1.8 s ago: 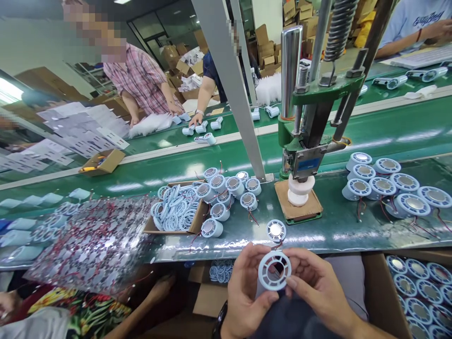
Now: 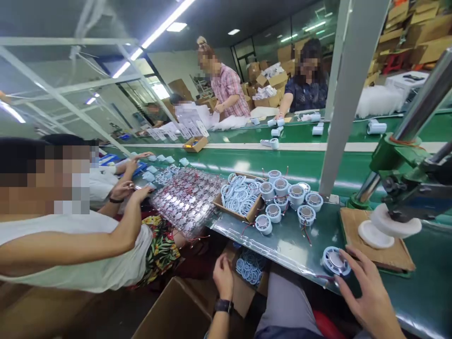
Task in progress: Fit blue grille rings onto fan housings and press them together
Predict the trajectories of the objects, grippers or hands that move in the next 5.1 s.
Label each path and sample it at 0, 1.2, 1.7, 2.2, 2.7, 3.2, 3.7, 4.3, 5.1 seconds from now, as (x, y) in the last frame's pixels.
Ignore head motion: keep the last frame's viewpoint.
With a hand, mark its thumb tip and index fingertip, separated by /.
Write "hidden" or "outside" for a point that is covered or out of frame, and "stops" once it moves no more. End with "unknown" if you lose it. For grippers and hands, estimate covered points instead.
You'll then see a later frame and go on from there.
blue grille ring: hidden hidden (308, 253) (302, 251) (304, 257) (320, 328) (322, 308) (326, 302) (254, 273)
left hand: (233, 248)/(229, 244) (309, 258)/(308, 254) (316, 272)/(313, 241) (309, 257)/(305, 240) (307, 267)/(303, 244) outside/(294, 281) outside/(318, 287) (316, 299)/(322, 292) (254, 262)/(253, 264)

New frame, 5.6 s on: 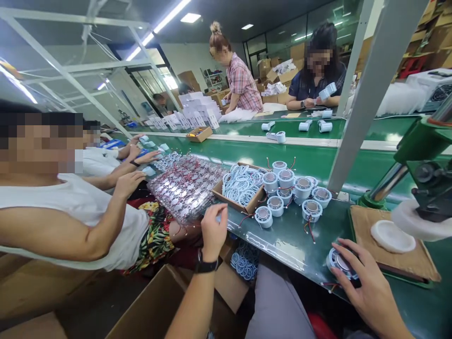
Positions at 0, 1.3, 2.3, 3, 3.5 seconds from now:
blue grille ring: hidden (243, 203) (330, 294) (328, 297) (325, 299)
left hand: (225, 209)/(227, 208) (239, 204)/(236, 196) (327, 311)/(318, 272) (332, 324)/(316, 273) (335, 320)/(311, 281)
right hand: (336, 266)/(331, 248) (349, 272)/(348, 252) (343, 327)/(339, 274) (346, 320)/(338, 280) (342, 322)/(335, 289)

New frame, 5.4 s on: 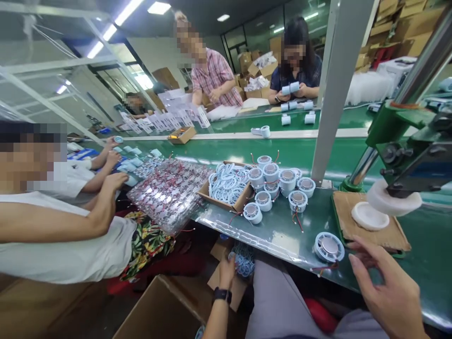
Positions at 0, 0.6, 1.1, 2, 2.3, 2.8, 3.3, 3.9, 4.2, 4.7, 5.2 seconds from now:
blue grille ring: hidden hidden (315, 278) (251, 264) (241, 260) hidden hidden hidden hidden hidden hidden
blue grille ring: hidden hidden hidden hidden hidden hidden (285, 244) (316, 286) (315, 291) (322, 301) (313, 289)
left hand: (236, 243)/(233, 241) (227, 185)/(227, 187) (297, 287)/(303, 264) (257, 275)/(256, 260) (248, 253)/(245, 252) (234, 176)/(232, 171) (277, 253)/(287, 251) (328, 327)/(312, 262) outside/(317, 265) outside/(320, 272) (308, 317)/(303, 264)
right hand: (350, 253)/(346, 237) (325, 250)/(319, 232) (325, 284)/(309, 253) (364, 263)/(362, 244) (356, 254)/(352, 238) (351, 245)/(346, 237) (332, 280)/(325, 255) (330, 285)/(309, 255) (336, 285)/(312, 258) (328, 285)/(305, 262) (329, 290)/(312, 267)

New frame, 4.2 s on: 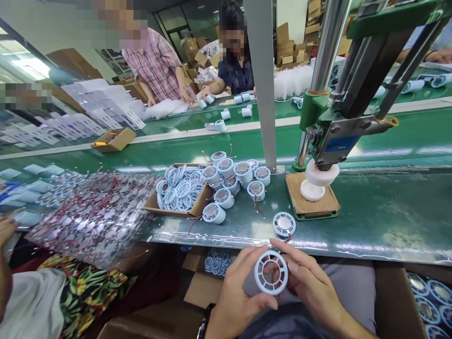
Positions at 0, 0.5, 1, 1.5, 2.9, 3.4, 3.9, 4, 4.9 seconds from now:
blue grille ring: (270, 272) (277, 278) (270, 270) (269, 268) (267, 271) (282, 225) (284, 224) (284, 224) (294, 191)
blue fan housing: (284, 225) (284, 225) (284, 225) (284, 225) (284, 225) (282, 230) (284, 227) (285, 227) (295, 197)
left hand: (280, 313)/(271, 248) (278, 321)/(273, 253) (268, 297)/(262, 250) (258, 287)/(255, 248) (272, 292)/(256, 252) (283, 239)/(275, 216) (284, 235)/(279, 215) (284, 235)/(278, 215) (302, 204)/(295, 185)
right hand: (286, 260)/(269, 241) (279, 263)/(264, 247) (281, 266)/(268, 251) (285, 271)/(273, 253) (280, 270)/(271, 252) (281, 229)/(287, 206) (289, 228)/(298, 207) (287, 227)/(297, 205) unknown

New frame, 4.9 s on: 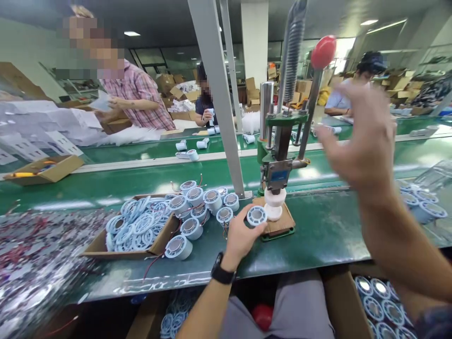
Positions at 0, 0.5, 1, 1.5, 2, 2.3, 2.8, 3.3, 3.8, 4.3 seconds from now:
blue grille ring: (256, 215) hidden hidden hidden (281, 230) (270, 239) (275, 245) (277, 246) (270, 249) (276, 250)
blue fan housing: (256, 219) (275, 213) (274, 208) (276, 209) (280, 232) (270, 240) (275, 246) (277, 248) (270, 251) (276, 252)
blue fan housing: hidden hidden hidden (428, 242) (428, 242) (222, 220) (221, 227) (217, 229) stops
press lever with red knob: (313, 99) (310, 109) (364, 153) (306, 129) stops
left hand: (263, 225)/(258, 209) (281, 208)/(277, 199) (281, 214)/(276, 202) (278, 213)/(275, 201) (261, 252)/(262, 227) (226, 244)/(225, 230) (219, 236)/(219, 228) (225, 250)/(223, 235) (260, 286)/(252, 248) (269, 288)/(259, 251)
right hand: (311, 128)/(318, 91) (338, 21)/(306, 55) (369, 146)/(367, 130) (278, 212)/(276, 196) (275, 245)/(282, 224) (265, 260)/(279, 228) (264, 268)/(281, 232) (273, 276)/(283, 231) (268, 289)/(285, 233) (283, 268)/(271, 246)

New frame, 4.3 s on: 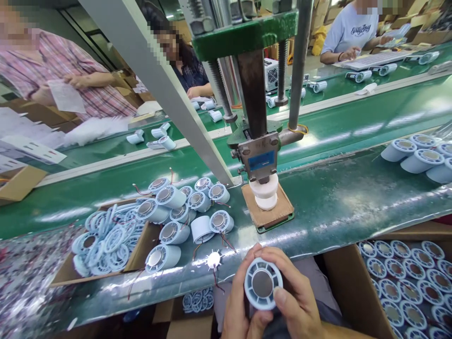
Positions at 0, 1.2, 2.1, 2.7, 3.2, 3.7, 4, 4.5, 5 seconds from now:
blue grille ring: (263, 283) (272, 280) (270, 279) (270, 281) (262, 252) (277, 235) stops
blue fan housing: (263, 285) (272, 282) (270, 281) (270, 282) (262, 255) (277, 238) stops
blue fan housing: (202, 229) (202, 229) (202, 229) (202, 229) (202, 229) (202, 229) (196, 229) (204, 253) (199, 262)
round metal disc with wires: (213, 259) (213, 259) (213, 259) (213, 259) (213, 259) (210, 262) (172, 289) (167, 284) (186, 258)
left hand: (263, 310)/(251, 253) (278, 302)/(257, 256) (275, 303)/(258, 256) (272, 310)/(260, 255) (267, 264)/(255, 240) (210, 261)/(212, 252) (162, 283)/(179, 274) (163, 286)/(172, 279) (192, 268)/(191, 265)
right hand: (278, 291)/(260, 259) (282, 252)/(264, 260) (281, 261)/(266, 261) (289, 268)/(270, 261) (278, 263)/(266, 232) (250, 255)/(223, 247) (192, 239)/(189, 239) (197, 243)/(193, 256) (197, 253)/(183, 257)

